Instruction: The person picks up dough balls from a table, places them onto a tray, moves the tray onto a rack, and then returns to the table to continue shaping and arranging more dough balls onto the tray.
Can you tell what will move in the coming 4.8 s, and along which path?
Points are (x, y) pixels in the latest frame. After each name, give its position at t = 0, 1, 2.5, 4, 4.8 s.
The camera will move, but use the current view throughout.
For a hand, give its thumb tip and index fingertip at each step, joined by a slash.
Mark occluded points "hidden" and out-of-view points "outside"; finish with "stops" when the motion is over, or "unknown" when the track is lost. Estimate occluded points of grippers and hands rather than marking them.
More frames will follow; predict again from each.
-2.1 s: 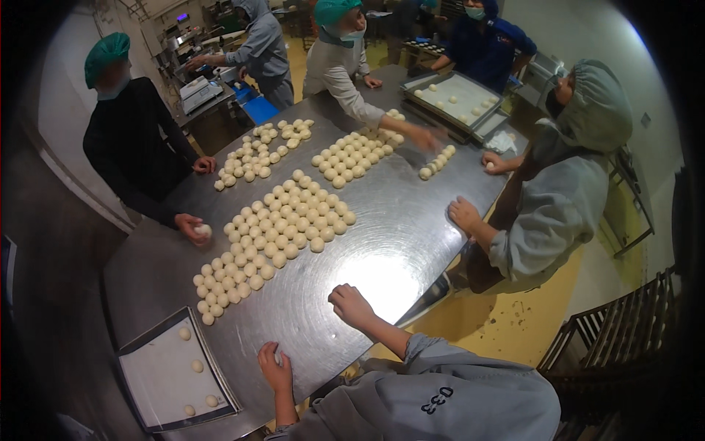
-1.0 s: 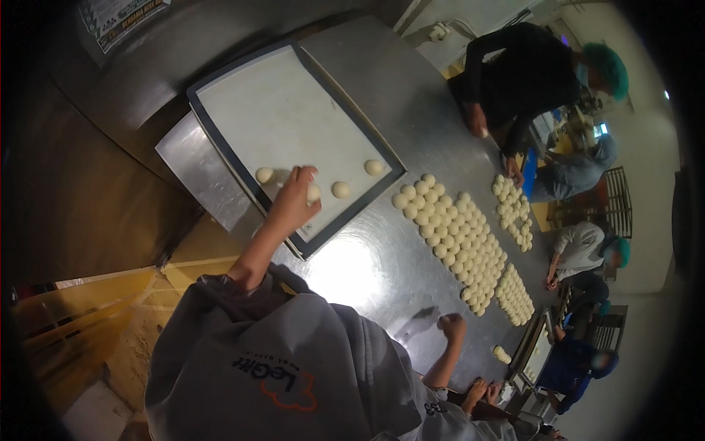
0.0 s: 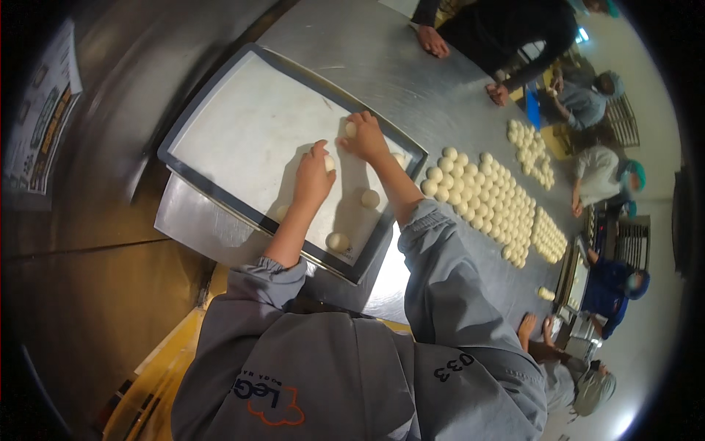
left hand: (332, 171)/(325, 143) (411, 263)/(425, 239) (406, 270)/(420, 252) (439, 266)/(443, 254) (440, 284)/(442, 280)
right hand: (343, 139)/(348, 119) (480, 310)/(491, 311) (507, 267)/(521, 269) (459, 279)/(469, 274) (462, 283)/(467, 281)

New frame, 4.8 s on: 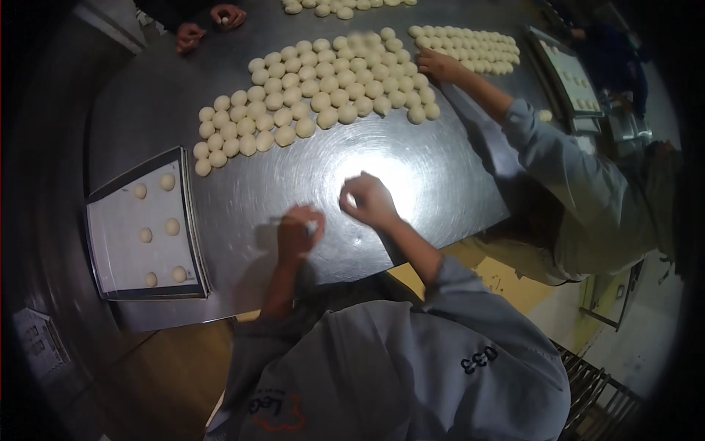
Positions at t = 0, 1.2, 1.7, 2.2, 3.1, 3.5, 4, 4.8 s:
dough ball: (310, 227) (280, 238) (291, 216) (286, 224) (140, 345) (121, 322) (130, 273) (127, 281)
dough ball: (355, 200) (400, 207) (393, 173) (391, 188) (120, 235) (121, 241) stops
left hand: (317, 226)/(313, 220) (292, 230)/(288, 226) (298, 209)/(291, 200) (300, 226)/(283, 203) (165, 332)/(149, 326) (147, 305)/(133, 300) (147, 266)/(134, 258) (188, 255)/(160, 237)
right hand: (349, 203)/(353, 197) (384, 205)/(387, 199) (381, 171)/(387, 171) (393, 202)/(398, 171) (132, 230)/(125, 218) (141, 233)/(125, 214) (282, 240)/(281, 227) (423, 113)/(446, 122)

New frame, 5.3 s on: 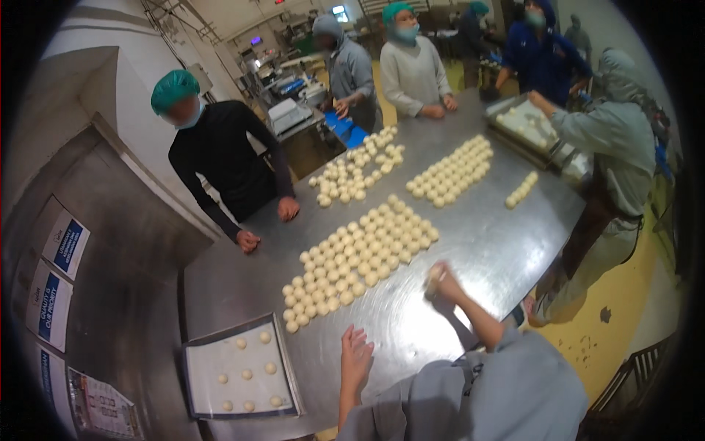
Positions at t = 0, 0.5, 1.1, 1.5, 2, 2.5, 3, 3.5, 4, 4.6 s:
dough ball: hidden (356, 371) (390, 344) (390, 342) (379, 366) (361, 347) (372, 336) hidden hidden (231, 433)
dough ball: (433, 283) (444, 328) (410, 332) (417, 322) (444, 339) (444, 305) (418, 308) (433, 313) (441, 305) (245, 340)
left hand: (372, 344)/(352, 325) (362, 369)/(360, 360) (404, 339)/(399, 335) (405, 347)/(400, 341) (392, 359)/(389, 358) (372, 345)/(369, 342) (388, 335)/(384, 333) (392, 338)/(381, 326) (379, 352)/(380, 345) (266, 433)/(256, 426)
right hand: (429, 276)/(430, 268) (442, 326)/(440, 313) (411, 334)/(412, 328) (414, 328)/(415, 321) (438, 346)/(436, 343) (443, 304)/(446, 300) (417, 311)/(418, 306) (434, 320)/(426, 311) (445, 309)/(447, 301) (250, 344)/(247, 335)

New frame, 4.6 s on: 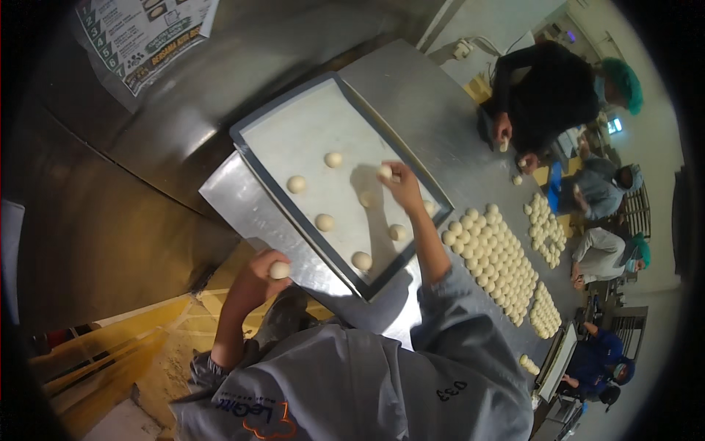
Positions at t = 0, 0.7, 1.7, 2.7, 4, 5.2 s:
dough ball: (279, 270) (261, 159) (263, 150) stops
dough ball: (386, 172) (360, 131) stops
dough ball: hidden hidden hidden (367, 292) (415, 281) (412, 292)
dough ball: hidden hidden (452, 227) (446, 351) (476, 333) (465, 334)
left hand: (288, 284)/(287, 264) (267, 168)/(263, 139) (361, 280)/(375, 242) (387, 302)/(390, 294) (426, 297)/(427, 296) (428, 301)/(433, 297)
right hand: (378, 178)/(384, 166) (401, 236)/(410, 223) (442, 233)/(442, 229) (440, 350)/(444, 347) (469, 328)/(471, 330) (459, 331)/(463, 332)

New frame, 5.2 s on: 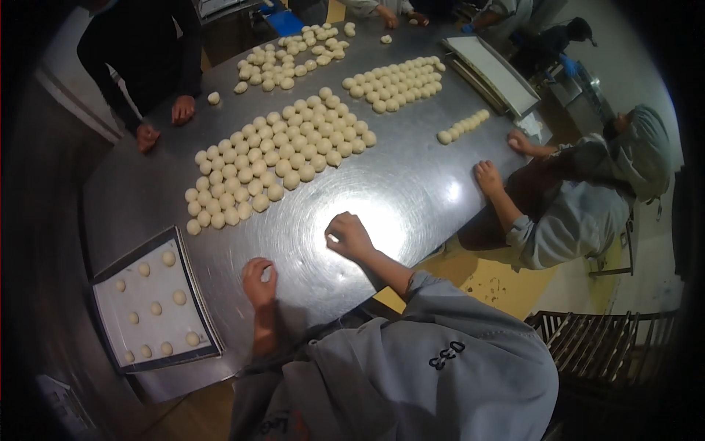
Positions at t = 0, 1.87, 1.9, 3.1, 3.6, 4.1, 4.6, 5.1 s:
lined baking tray: (151, 309) (151, 309) (151, 309) (164, 296) (178, 317) (176, 319) stops
dough ball: (266, 275) (182, 404) (180, 402) (137, 343) stops
dough ball: (336, 236) (117, 276) (117, 277) (124, 312) stops
left hand: (272, 270)/(268, 264) (179, 408)/(161, 401) (177, 406)/(159, 399) (125, 327)/(118, 328) (134, 344)/(122, 338) (131, 343)/(127, 338) stops
right hand: (331, 240)/(333, 237) (120, 283)/(112, 272) (121, 284)/(113, 271) (228, 300)/(233, 285) (257, 308)/(256, 294) (243, 311)/(238, 297) (250, 312)/(248, 298) (250, 365)/(261, 355)

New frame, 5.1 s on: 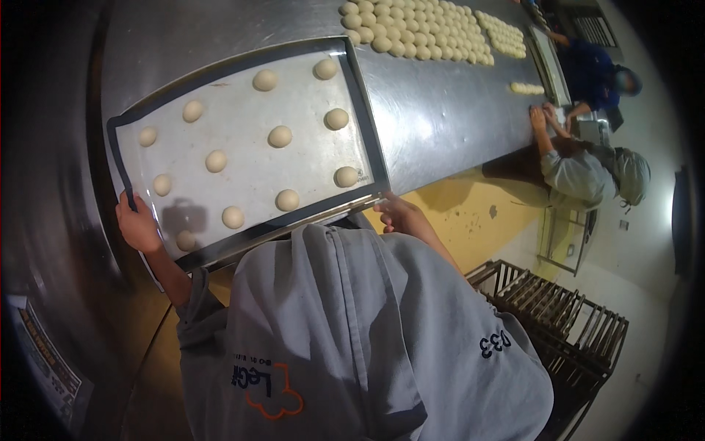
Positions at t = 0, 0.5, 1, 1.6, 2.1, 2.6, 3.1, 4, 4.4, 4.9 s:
lined baking tray: (248, 149) (249, 148) (250, 148) (249, 150) (247, 149) (248, 149) (254, 149) (255, 150) (266, 166) (378, 211)
left hand: (134, 194)/(125, 189) (134, 194)/(126, 189) (134, 193)/(125, 189) (131, 196)/(125, 194) (131, 193)/(128, 194) (128, 196)/(127, 199) (133, 195)/(127, 200) (143, 204)/(138, 210) (158, 208)/(151, 209) (306, 175)/(293, 164)
right hand: (387, 202)/(381, 196) (381, 191)/(378, 190) (379, 167)/(383, 170) (377, 176)/(382, 173) (360, 111)/(368, 112) (369, 105)/(371, 105) (375, 104)/(376, 104) (378, 131)/(381, 140) (385, 152)/(384, 162) (446, 265)/(433, 266)

